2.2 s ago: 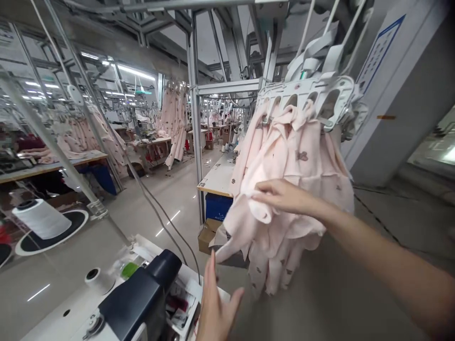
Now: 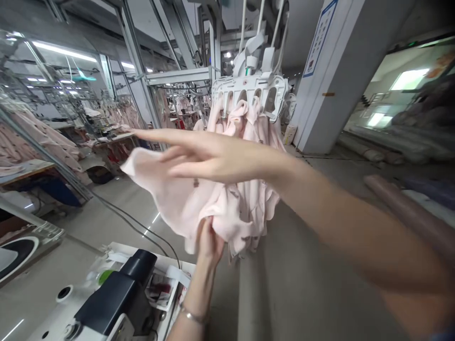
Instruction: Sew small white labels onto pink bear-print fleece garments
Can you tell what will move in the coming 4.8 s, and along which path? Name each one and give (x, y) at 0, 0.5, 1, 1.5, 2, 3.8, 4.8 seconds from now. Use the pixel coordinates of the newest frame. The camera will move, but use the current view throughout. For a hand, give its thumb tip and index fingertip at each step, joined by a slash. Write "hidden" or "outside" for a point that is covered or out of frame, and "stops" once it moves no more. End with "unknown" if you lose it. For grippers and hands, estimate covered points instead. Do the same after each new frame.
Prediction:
pink bear-print fleece garment: (203, 194) (213, 194) (218, 195) (235, 187) (234, 189) (307, 178) (278, 196)
right hand: (178, 167)/(150, 134) (218, 229)/(202, 234) (240, 223)/(241, 202) (258, 225)/(255, 207) (252, 224)/(246, 209) unknown

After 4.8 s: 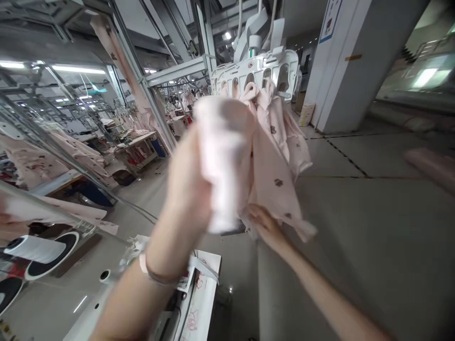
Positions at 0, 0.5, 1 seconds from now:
pink bear-print fleece garment: (285, 184) (269, 195) (248, 189)

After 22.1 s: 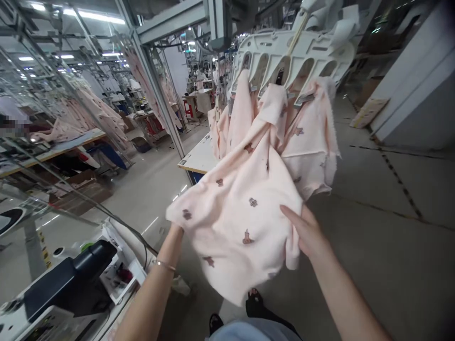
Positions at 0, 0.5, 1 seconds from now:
pink bear-print fleece garment: (245, 204) (249, 196) (254, 185)
right hand: (275, 207)/(276, 202) (280, 207)/(271, 202) (258, 254)/(246, 241)

